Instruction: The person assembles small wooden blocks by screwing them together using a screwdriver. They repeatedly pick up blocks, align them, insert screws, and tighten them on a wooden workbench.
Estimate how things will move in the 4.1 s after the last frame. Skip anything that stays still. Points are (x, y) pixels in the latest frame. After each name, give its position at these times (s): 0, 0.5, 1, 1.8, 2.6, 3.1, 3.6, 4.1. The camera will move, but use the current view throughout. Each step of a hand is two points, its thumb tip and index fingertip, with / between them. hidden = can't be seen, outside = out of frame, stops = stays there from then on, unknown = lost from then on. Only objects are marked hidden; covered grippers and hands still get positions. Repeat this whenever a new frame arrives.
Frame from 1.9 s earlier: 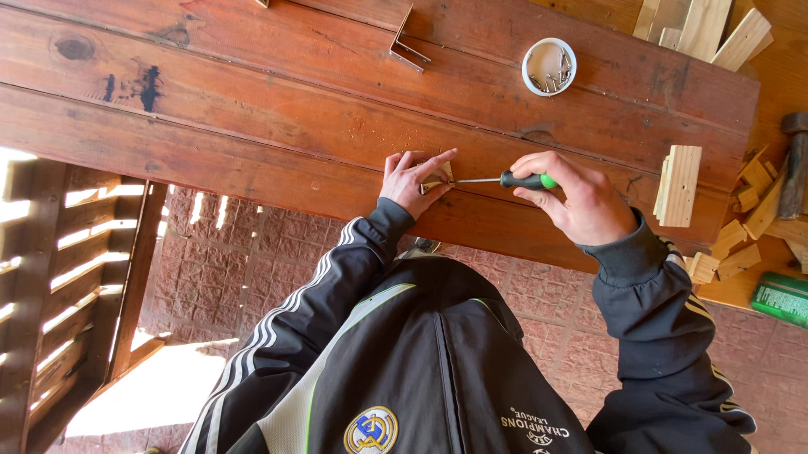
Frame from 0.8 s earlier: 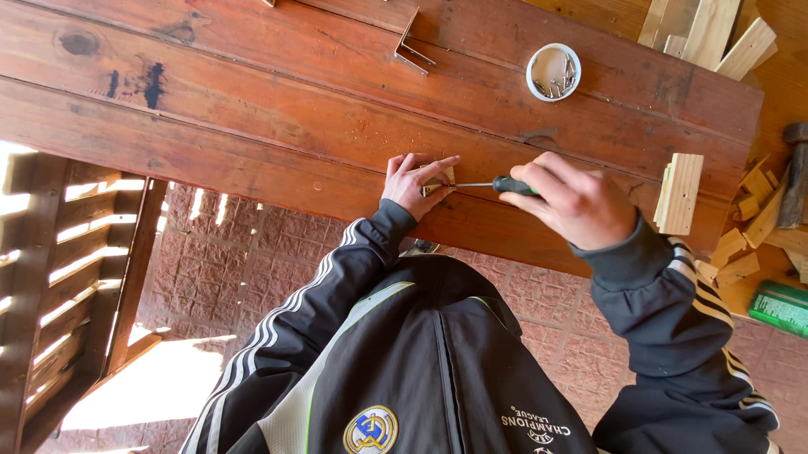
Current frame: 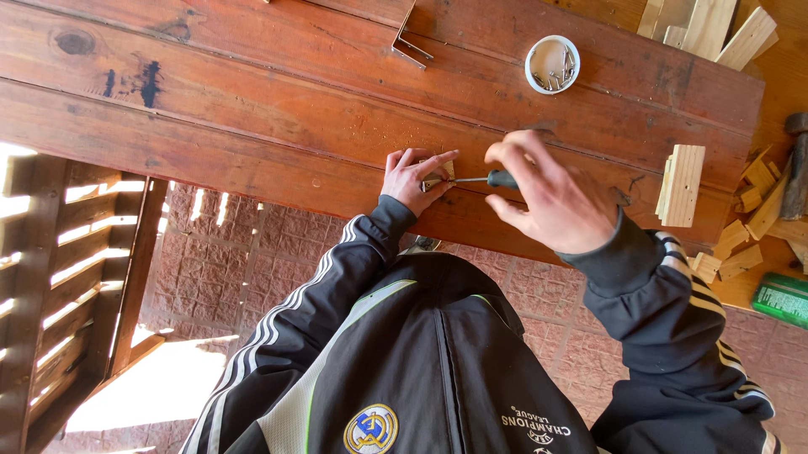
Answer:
screwdriver with black and green handle: (491, 179) (490, 177) (497, 171) (544, 194) (519, 189) stops
left hand: (449, 186)/(456, 152) (449, 184)/(457, 151) (448, 186)/(457, 151) (450, 196)/(454, 154) (419, 169)/(414, 119) (432, 208)/(438, 138) (427, 198)/(427, 133) (421, 196)/(424, 136)
right hand: (493, 201)/(490, 162) (467, 197)/(515, 172) (502, 180)/(518, 161) (568, 199)/(575, 189) (528, 210)/(542, 196) (612, 206)/(642, 192) (655, 200)/(710, 166) (649, 189)/(680, 155)

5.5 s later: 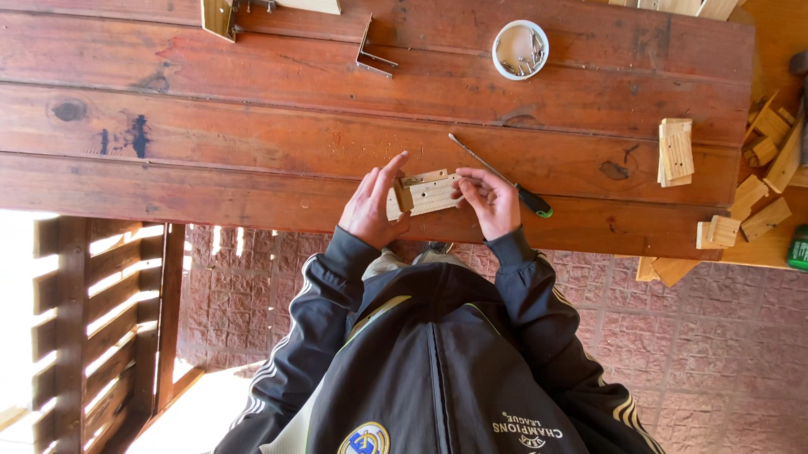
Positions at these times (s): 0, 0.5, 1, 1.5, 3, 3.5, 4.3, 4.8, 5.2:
small wooden block with metal bracket: (404, 192) (429, 199) stops
left hand: (406, 216)/(404, 153) (430, 222)/(437, 169) (425, 218)/(429, 161) (425, 217)/(428, 159) (432, 218)/(430, 165) (427, 215)/(429, 175) (435, 216)/(430, 178) (443, 212)/(433, 175) (443, 214)/(433, 175)

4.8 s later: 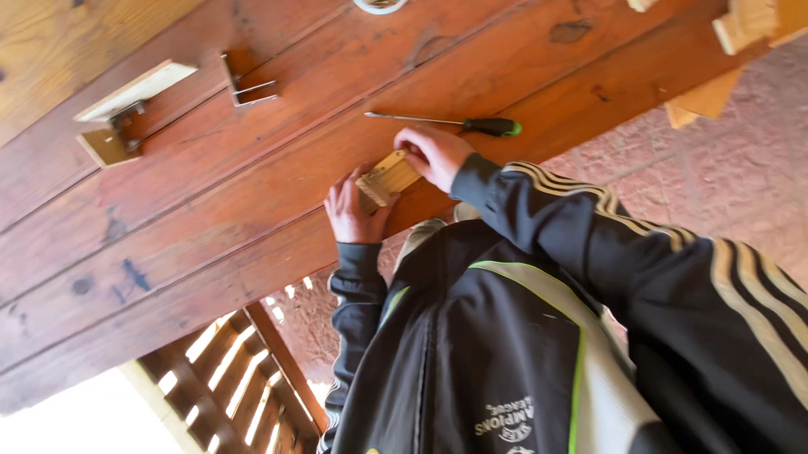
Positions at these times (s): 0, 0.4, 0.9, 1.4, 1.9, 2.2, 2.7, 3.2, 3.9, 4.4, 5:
right hand: (406, 157)/(399, 146) (405, 158)/(395, 148) (404, 159)/(395, 148) (403, 154)/(394, 146) outside outside (389, 166)/(384, 159) (387, 173)/(382, 167) (392, 167)/(376, 160) (493, 153)/(485, 106) (477, 130)/(493, 88)

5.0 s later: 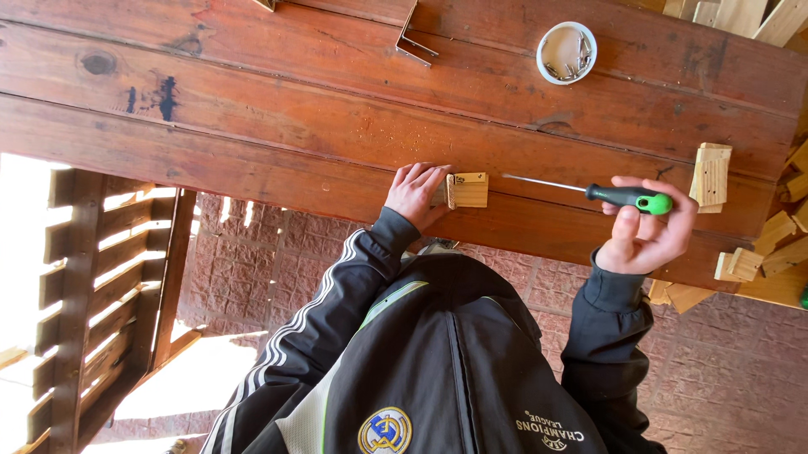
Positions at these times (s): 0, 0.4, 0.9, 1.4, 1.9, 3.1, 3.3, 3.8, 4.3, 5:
screwdriver with black and green handle: (588, 190) (539, 186) (525, 181) (486, 190) (500, 188) (496, 195) (492, 199) (492, 191) stops
right hand: (632, 206)/(651, 188) (573, 198)/(590, 167) (557, 189)/(570, 160) (492, 202)/(495, 181) (501, 206)/(506, 179) (501, 208)/(506, 181) (511, 214)/(497, 192) (513, 204)/(503, 180) (501, 195)/(516, 163) (503, 203)/(498, 180)

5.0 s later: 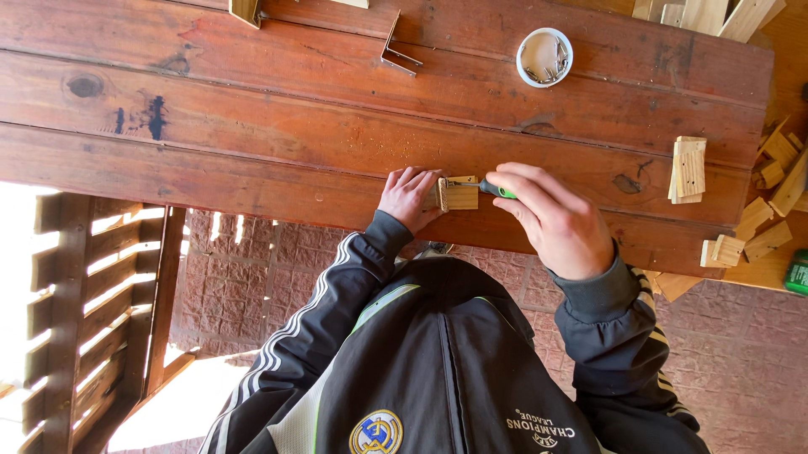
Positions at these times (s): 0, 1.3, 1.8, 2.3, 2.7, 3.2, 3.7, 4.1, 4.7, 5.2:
screwdriver with black and green handle: (484, 185) (497, 188) (570, 170) (557, 169) (557, 150) stops
left hand: (439, 215)/(441, 175) (439, 214)/(443, 175) (437, 210)/(442, 172) (445, 216)/(450, 151) (448, 213)/(456, 147) (450, 213)/(456, 149) (448, 213)/(456, 158) stops
right hand: (493, 199)/(487, 177) (494, 197)/(493, 174) (600, 192)/(614, 182) (549, 211)/(561, 188) (477, 208)/(479, 167) (489, 169)/(493, 142) (531, 69)/(523, 68) (538, 67)/(532, 72) (477, 183)/(476, 174) (474, 181)/(472, 174)

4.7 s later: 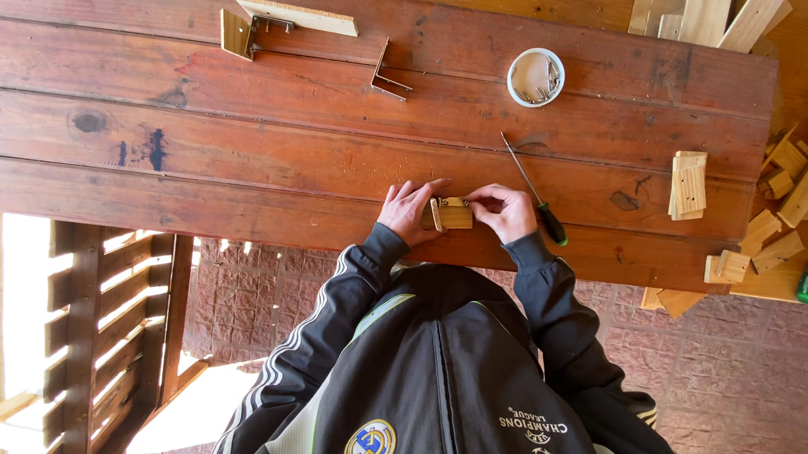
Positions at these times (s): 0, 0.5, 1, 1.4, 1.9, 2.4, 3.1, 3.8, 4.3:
screwdriver with black and green handle: (537, 194) (537, 194) (537, 194) (534, 201) (554, 248) (506, 265) (474, 254) (451, 238) (452, 208)
right hand: (468, 206)/(467, 197) (465, 204)/(462, 198) (493, 202)/(492, 186) (538, 232)/(553, 209) (583, 253)/(604, 239) (533, 259)/(545, 253) (519, 245)/(522, 240) (495, 220)/(503, 206) (471, 182)/(499, 152)

